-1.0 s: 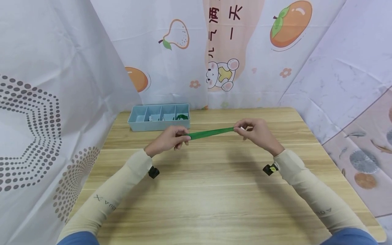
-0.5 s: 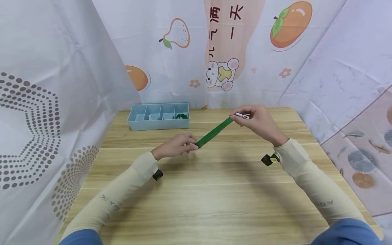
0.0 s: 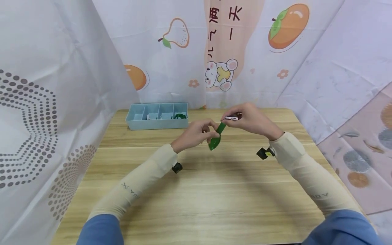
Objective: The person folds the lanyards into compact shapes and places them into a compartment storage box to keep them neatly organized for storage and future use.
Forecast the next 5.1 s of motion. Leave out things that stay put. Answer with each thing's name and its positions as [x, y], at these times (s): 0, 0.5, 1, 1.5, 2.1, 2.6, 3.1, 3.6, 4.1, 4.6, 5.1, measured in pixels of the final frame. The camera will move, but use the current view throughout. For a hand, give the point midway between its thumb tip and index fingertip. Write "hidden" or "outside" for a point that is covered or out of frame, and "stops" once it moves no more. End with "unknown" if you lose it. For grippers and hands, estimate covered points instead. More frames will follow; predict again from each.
green lanyard with white clip: [216, 137] [216, 136] [218, 130] [212, 127] [205, 133] [210, 126] [209, 128] [209, 128] [211, 129] [212, 127] [211, 132]
left hand: [217, 134] [215, 133] [215, 133] [209, 124] [203, 125] [205, 129] [204, 129] [203, 129] [205, 132] [200, 129] [202, 136]
right hand: [222, 123] [223, 118] [224, 113] [215, 130] [207, 150] [214, 127] [215, 125] [217, 125] [218, 123] [221, 124] [217, 126]

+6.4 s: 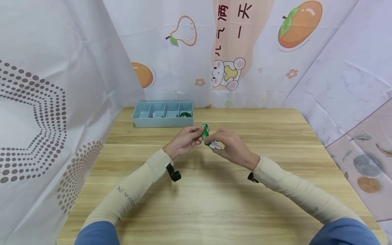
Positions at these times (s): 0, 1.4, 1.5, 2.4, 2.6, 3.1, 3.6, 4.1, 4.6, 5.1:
green lanyard with white clip: [206, 136] [211, 138] [212, 138] [213, 141] [212, 139] [212, 144] [211, 139] [209, 138] [205, 136] [205, 134]
left hand: [205, 130] [207, 138] [208, 138] [214, 144] [212, 142] [211, 141] [209, 135] [203, 133] [165, 118] [131, 117]
right hand: [207, 146] [213, 137] [214, 134] [213, 140] [212, 137] [211, 144] [209, 138] [206, 136] [203, 135] [202, 134]

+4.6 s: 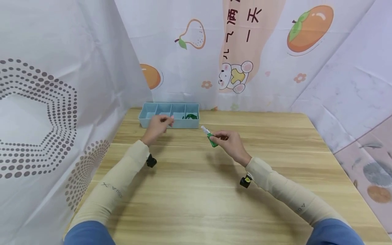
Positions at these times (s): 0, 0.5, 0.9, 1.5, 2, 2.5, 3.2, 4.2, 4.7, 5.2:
green lanyard with white clip: [211, 138] [211, 137] [209, 137] [198, 132] [179, 122] [158, 117] [148, 111] [146, 113] hidden hidden
left hand: [172, 120] [138, 117] [137, 119] stops
right hand: [209, 137] [208, 136] [206, 138] [196, 131] [176, 123] [155, 117] [145, 110] [148, 114] stops

